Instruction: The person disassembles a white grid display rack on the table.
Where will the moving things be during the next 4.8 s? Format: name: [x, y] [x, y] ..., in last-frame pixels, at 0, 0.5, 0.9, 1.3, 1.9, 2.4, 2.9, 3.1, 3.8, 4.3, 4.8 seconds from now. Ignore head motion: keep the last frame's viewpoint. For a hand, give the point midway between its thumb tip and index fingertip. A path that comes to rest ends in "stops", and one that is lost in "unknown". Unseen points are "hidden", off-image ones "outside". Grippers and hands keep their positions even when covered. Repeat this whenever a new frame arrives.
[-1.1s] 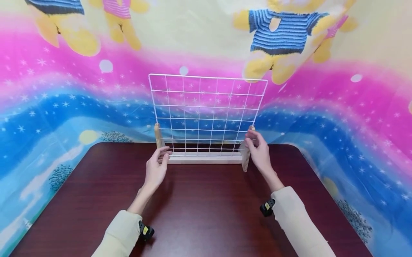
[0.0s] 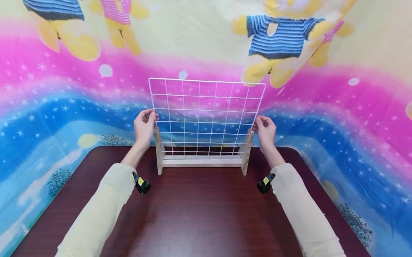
left hand: [156, 111] [160, 113] [160, 114] [160, 114] [160, 117] [163, 134] [166, 131] [165, 131] stops
right hand: [260, 117] [256, 117] [255, 118] [255, 118] [255, 118] [255, 118] [255, 119] [255, 119] [243, 136] [239, 140] [239, 139]

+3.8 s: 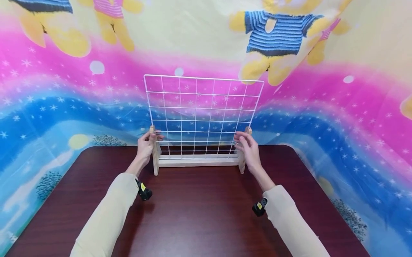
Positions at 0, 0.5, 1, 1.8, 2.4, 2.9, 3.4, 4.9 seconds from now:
right hand: [241, 135] [237, 139] [237, 138] [238, 131] [226, 130] [226, 129] [225, 128] [225, 125]

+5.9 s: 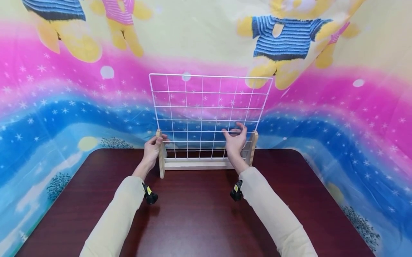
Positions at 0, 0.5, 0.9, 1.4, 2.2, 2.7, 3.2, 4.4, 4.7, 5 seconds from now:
white wire grid panel: [209, 120] [208, 118] [208, 117] [208, 116] [208, 112] [207, 109] [209, 105] [212, 92] [210, 90] [211, 86]
right hand: [232, 126] [232, 124] [231, 122] [231, 122] [232, 118] [231, 115] [233, 111] [236, 101] [236, 99] [238, 96]

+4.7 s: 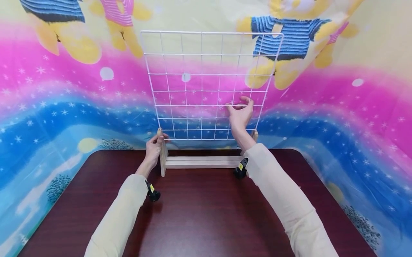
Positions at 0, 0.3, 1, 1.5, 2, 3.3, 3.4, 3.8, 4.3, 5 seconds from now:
white wire grid panel: [210, 91] [211, 86] [210, 81] [211, 80] [219, 97] [238, 138] [239, 140] [246, 150] [254, 167] [255, 164]
wooden rack stand: [205, 162] [205, 163] [205, 162] [205, 162] [206, 162] [200, 169] [199, 169] [196, 173] [194, 178] [195, 174]
left hand: [167, 136] [167, 136] [167, 135] [167, 135] [167, 135] [158, 146] [156, 147] [151, 153] [147, 161] [152, 165]
right hand: [236, 99] [238, 96] [238, 91] [240, 89] [249, 102] [271, 136] [273, 137] [279, 146] [285, 157] [284, 153]

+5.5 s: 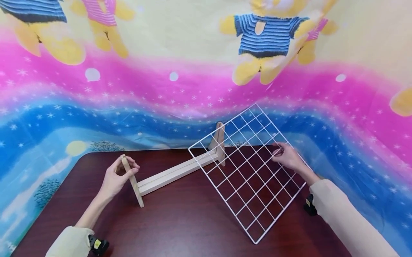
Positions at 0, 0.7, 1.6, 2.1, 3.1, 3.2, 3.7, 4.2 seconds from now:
white wire grid panel: [248, 168] [248, 178] [248, 193] [246, 196] [240, 192] stops
wooden rack stand: [180, 171] [170, 179] [164, 183] [162, 186] [160, 190] stops
left hand: [136, 166] [125, 184] [125, 197] [124, 206] [124, 222] [124, 222] [131, 223] [123, 221]
right hand: [275, 152] [268, 158] [258, 167] [251, 169] [243, 167] [243, 166] [242, 166] [256, 184]

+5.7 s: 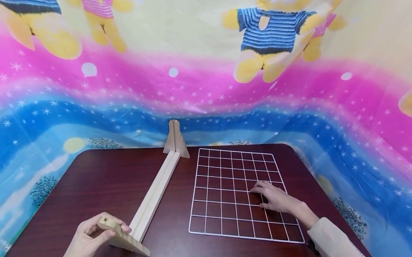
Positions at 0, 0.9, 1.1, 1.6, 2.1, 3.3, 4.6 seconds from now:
white wire grid panel: [240, 191] [234, 189] [233, 189] [228, 188] [224, 186] [220, 186] [220, 186]
wooden rack stand: [158, 191] [152, 190] [151, 190] [148, 190] [144, 191] [140, 190] [139, 191]
left hand: [119, 229] [116, 230] [116, 230] [116, 231] [115, 232] [114, 230] [100, 210]
right hand: [257, 200] [250, 197] [248, 197] [243, 194] [239, 193] [235, 191] [235, 191]

